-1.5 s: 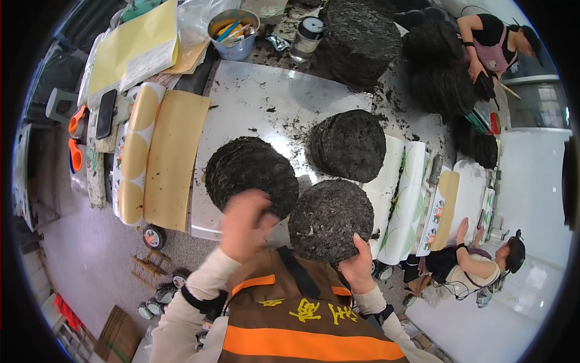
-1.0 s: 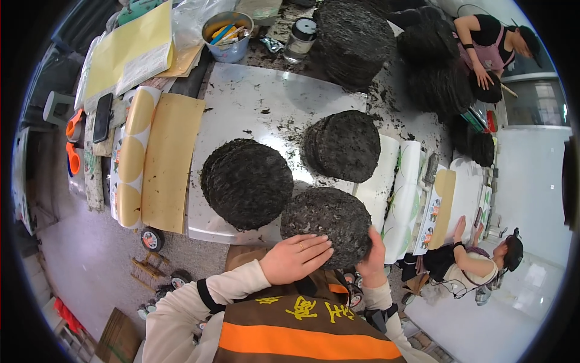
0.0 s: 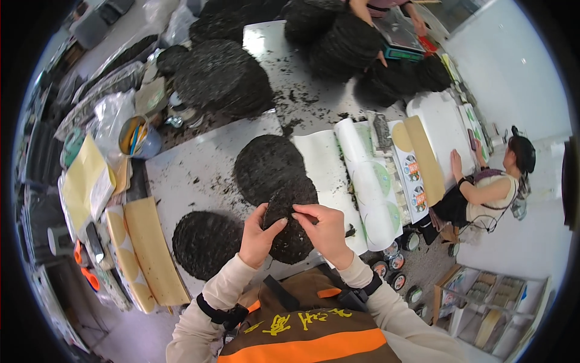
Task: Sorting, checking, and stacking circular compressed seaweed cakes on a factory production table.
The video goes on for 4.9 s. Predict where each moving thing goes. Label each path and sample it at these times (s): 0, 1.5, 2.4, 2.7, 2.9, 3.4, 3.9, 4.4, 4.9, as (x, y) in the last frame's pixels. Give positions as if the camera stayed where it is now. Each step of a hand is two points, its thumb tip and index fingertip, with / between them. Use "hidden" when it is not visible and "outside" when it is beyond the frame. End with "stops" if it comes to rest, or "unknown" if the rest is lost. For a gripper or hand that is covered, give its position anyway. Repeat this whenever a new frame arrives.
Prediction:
round dark seaweed cake: (292, 221) (349, 186) (161, 239) (212, 247) (211, 242) (208, 240) (211, 241) (207, 240) (208, 237)
left hand: (288, 220)/(285, 206) (329, 223)/(354, 211) (167, 266)/(164, 259) (184, 259)/(168, 254) (201, 249)/(191, 238) (201, 248)/(189, 240) (199, 250)/(174, 249) (236, 270)/(220, 248) (237, 267)/(224, 249)
right hand: (301, 215)/(301, 206) (379, 182)/(369, 177) (274, 253)/(273, 243) (251, 233)/(259, 231) (231, 233)/(243, 222) (206, 246)/(206, 245) (269, 229)/(266, 225) (241, 250)/(238, 245) (200, 244)/(201, 243)

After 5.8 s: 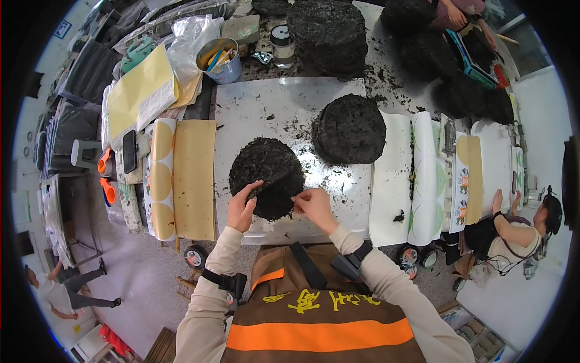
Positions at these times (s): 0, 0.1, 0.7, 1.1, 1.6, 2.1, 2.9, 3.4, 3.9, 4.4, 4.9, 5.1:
small bunch of round seaweed cakes: (352, 129) (352, 129) (352, 129) (352, 129) (352, 129) (352, 129) (352, 129) (353, 127) (354, 135) (350, 186) (347, 191) (345, 194)
left hand: (256, 200)/(262, 184) (256, 200)/(263, 184) (251, 193)/(259, 180) (252, 194)/(259, 181) (256, 195)/(263, 182) (260, 200)/(264, 184) (278, 217)/(273, 188) (364, 168)/(362, 138) (364, 184)/(348, 147) (236, 196)/(228, 185) (252, 202)/(242, 197) (325, 224)/(310, 202)
right hand: (297, 198)/(298, 202) (298, 199)/(299, 204) (268, 208)/(269, 204) (284, 204)/(282, 200) (305, 203)/(306, 205) (295, 199)/(297, 204) (399, 195)/(401, 194) (386, 133)/(379, 140) (381, 153)/(374, 141) (387, 202)/(376, 188) (384, 212)/(377, 192) (380, 217)/(372, 196)

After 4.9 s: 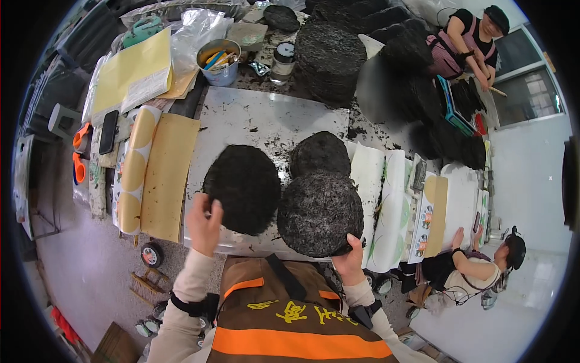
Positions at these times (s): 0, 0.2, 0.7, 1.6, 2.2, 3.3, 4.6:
small bunch of round seaweed cakes: (320, 214) (319, 216) (320, 219) (388, 238) (403, 234) (369, 200) (330, 216)
left hand: (226, 211)/(217, 204) (296, 242)/(285, 220) (222, 199)/(214, 192) (384, 224)/(381, 223) (397, 234)/(398, 232) (375, 240)/(363, 214) (300, 238)/(295, 225)
right hand: (351, 237)/(346, 218) (348, 242)/(341, 221) (351, 241)/(341, 222) (397, 254)/(397, 245) (409, 253)/(410, 245) (378, 232)/(381, 211) (360, 235)/(355, 214)

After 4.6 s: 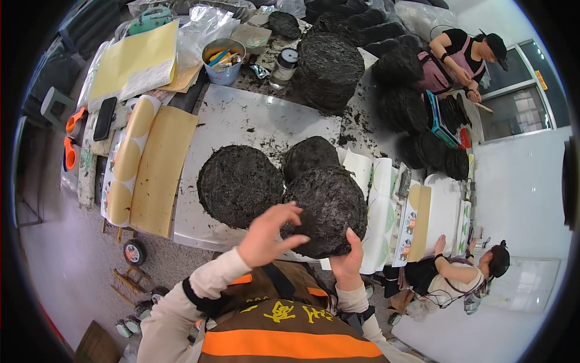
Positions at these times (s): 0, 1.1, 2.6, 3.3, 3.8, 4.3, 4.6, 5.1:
small bunch of round seaweed cakes: (325, 211) (392, 239) (343, 207) (337, 201) (331, 204) (247, 184) (245, 182) (243, 192)
round dark seaweed cake: hidden hidden (279, 181) (249, 179) hidden hidden hidden hidden
round dark seaweed cake: hidden hidden hidden (338, 195) (246, 180) hidden hidden hidden
left hand: (296, 232)/(292, 219) (361, 219)/(360, 214) (267, 205)/(260, 189) (327, 247)/(325, 232) (214, 189)/(205, 175) (197, 184)/(204, 176) (253, 234)/(245, 188) (218, 194)/(219, 185)
right hand: (353, 231)/(347, 212) (407, 254)/(406, 247) (379, 221)/(364, 205) (336, 239)/(346, 209) (369, 222)/(356, 206) (258, 235)/(244, 208) (257, 233)/(246, 211) (276, 190)/(275, 186)

